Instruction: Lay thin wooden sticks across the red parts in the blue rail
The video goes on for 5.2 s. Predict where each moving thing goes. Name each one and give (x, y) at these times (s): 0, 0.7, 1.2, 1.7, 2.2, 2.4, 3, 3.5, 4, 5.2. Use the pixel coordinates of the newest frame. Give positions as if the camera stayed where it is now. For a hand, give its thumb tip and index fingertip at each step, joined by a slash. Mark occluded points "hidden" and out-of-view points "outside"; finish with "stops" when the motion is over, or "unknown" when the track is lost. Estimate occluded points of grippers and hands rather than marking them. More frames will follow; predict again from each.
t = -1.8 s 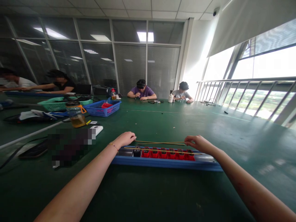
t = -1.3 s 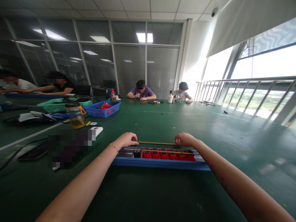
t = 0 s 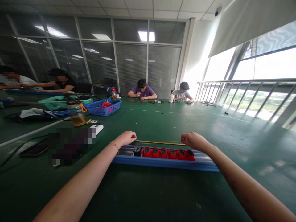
thin wooden stick: (160, 142) (159, 142) (157, 142) (162, 131) (163, 143) (163, 146) (162, 147) (162, 147) (162, 145) (154, 140)
thin wooden stick: (160, 142) (159, 142) (158, 142) (163, 132) (163, 145) (163, 147) (162, 148) (161, 148) (159, 148) (156, 148)
thin wooden stick: (160, 142) (159, 143) (157, 143) (162, 132) (163, 146) (163, 148) (161, 149) (161, 149) (159, 148) (159, 148)
left hand: (137, 139)/(136, 140) (138, 142)/(138, 140) (135, 141)/(137, 142) (138, 131)/(140, 131) (141, 139)/(141, 140) (140, 141)/(140, 143) (139, 143)/(140, 145) (139, 143)/(136, 148) (137, 141)/(137, 142) (135, 139)/(136, 140)
right hand: (184, 141)/(182, 142) (172, 145)/(168, 141) (179, 145)/(175, 143) (189, 135)/(183, 133) (189, 143)/(185, 144) (187, 144)/(186, 147) (186, 147)/(184, 151) (187, 146)/(188, 153) (187, 147)/(187, 152) (176, 147)/(174, 151)

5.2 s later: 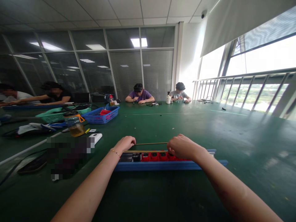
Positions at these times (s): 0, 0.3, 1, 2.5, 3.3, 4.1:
thin wooden stick: (153, 144) (153, 143) (156, 144) (156, 144) (155, 144) (155, 138)
thin wooden stick: (155, 151) (155, 151) (159, 142) (158, 144) (156, 144) (155, 138)
thin wooden stick: (156, 152) (156, 152) (156, 152) (159, 138) (156, 143) (155, 138)
right hand: (174, 149)/(172, 153) (173, 148)/(173, 152) (174, 139)/(173, 140) (175, 136)/(175, 138) (164, 145)/(161, 140) (177, 136)/(175, 138)

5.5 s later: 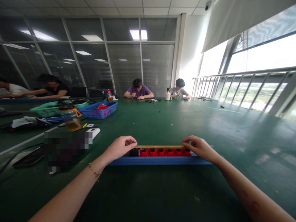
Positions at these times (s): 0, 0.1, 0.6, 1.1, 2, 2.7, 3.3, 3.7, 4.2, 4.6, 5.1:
thin wooden stick: (160, 146) (160, 146) (160, 146) (160, 144) (156, 138) stops
thin wooden stick: (160, 147) (160, 147) (160, 147) (159, 147) (159, 146) (175, 138) (162, 139) (160, 139) stops
thin wooden stick: (160, 147) (160, 148) (160, 148) (158, 148) (158, 148) (158, 148) (158, 148) (158, 148) (159, 148) (159, 139) (165, 137)
left hand: (137, 144)/(137, 145) (137, 144)/(137, 145) (137, 144)/(138, 146) (137, 142)/(137, 144) (138, 138)/(138, 139) (139, 137)/(138, 140) (140, 141)/(137, 140) (139, 140)/(137, 140) (139, 140)/(138, 140) (139, 139)/(137, 140) (141, 135)/(137, 140)
right hand: (184, 144)/(183, 144) (184, 144)/(183, 144) (184, 145)/(181, 147) (189, 143)/(186, 143) (194, 146)/(194, 149) (206, 131)/(206, 139) (183, 139)/(185, 141) (184, 140)/(180, 138) (193, 146)/(194, 149) (192, 128)/(191, 134) (190, 134)/(191, 139)

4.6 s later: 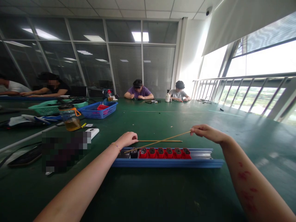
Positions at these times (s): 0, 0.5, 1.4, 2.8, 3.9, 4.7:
thin wooden stick: (159, 141) (159, 141) (157, 141) (161, 148) (163, 147) (154, 128)
thin wooden stick: (160, 141) (160, 141) (158, 141) (161, 149) (163, 149) (159, 148)
thin wooden stick: (160, 141) (165, 140) (158, 142) (161, 149) (162, 150) (156, 149)
left hand: (139, 141)/(137, 142) (141, 136)/(136, 142) (137, 141)/(138, 142) (141, 144)/(138, 146) (144, 146)/(142, 148) (135, 127)/(133, 129)
right hand: (193, 131)/(192, 137) (190, 137)/(191, 142) (180, 141)/(176, 141) (186, 147)/(188, 148) (187, 147)/(184, 149) (194, 147)/(193, 146)

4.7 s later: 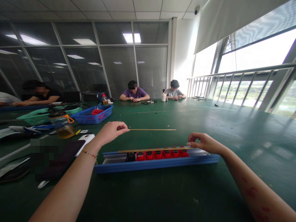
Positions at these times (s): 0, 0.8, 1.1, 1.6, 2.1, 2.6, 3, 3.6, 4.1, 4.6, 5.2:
thin wooden stick: (149, 129) (149, 139) (148, 139) (149, 142) stops
thin wooden stick: (155, 149) (154, 149) (156, 147) (166, 135) (165, 139) (152, 141) stops
thin wooden stick: (155, 150) (155, 150) (155, 150) (155, 150) (155, 150) (155, 150) (155, 150) (153, 149) (168, 133) (156, 140) (152, 141)
left hand: (130, 130)/(128, 131) (130, 140)/(132, 140) (129, 141)/(131, 142) (130, 143)/(132, 144) (131, 141)/(132, 143) (131, 144)/(131, 144) (130, 144)/(131, 144) (130, 143)/(131, 144) (130, 143)/(131, 144) (134, 143)/(131, 145) (131, 145)/(131, 144)
right hand: (189, 144)/(189, 143) (191, 151)/(189, 150) (189, 145)/(188, 146) (202, 129)/(202, 136) (192, 135)/(192, 138) (176, 139)/(175, 139) (174, 139)/(170, 137) (183, 147)/(186, 149) (198, 126)/(197, 130) (178, 139)/(178, 140) (173, 141)/(168, 138)

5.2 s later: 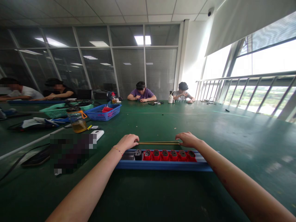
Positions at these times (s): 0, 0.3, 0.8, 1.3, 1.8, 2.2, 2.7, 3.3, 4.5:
thin wooden stick: (158, 144) (157, 143) (158, 140) (164, 136) (164, 144) (165, 149) (164, 150) (163, 151) (153, 138)
thin wooden stick: (158, 142) (158, 143) (158, 140) (163, 137) (163, 145) (164, 150) (164, 151) (163, 152) (159, 151)
thin wooden stick: (159, 142) (158, 142) (158, 140) (163, 136) (163, 144) (164, 149) (163, 151) (163, 152) (159, 152)
left hand: (138, 144)/(139, 143) (137, 143)/(139, 143) (138, 142)/(139, 143) (149, 134)/(146, 139) (143, 143)/(138, 147) (145, 148)/(140, 150) (144, 151)/(138, 150) (141, 151)/(136, 149) (129, 130)/(129, 131)
right hand: (181, 144)/(176, 141) (180, 142)/(176, 143) (180, 141)/(178, 143) (186, 139)/(183, 139) (190, 142)/(189, 147) (192, 149)/(195, 151) (190, 150)/(192, 150) (190, 152)/(193, 150) (199, 147)/(193, 143)

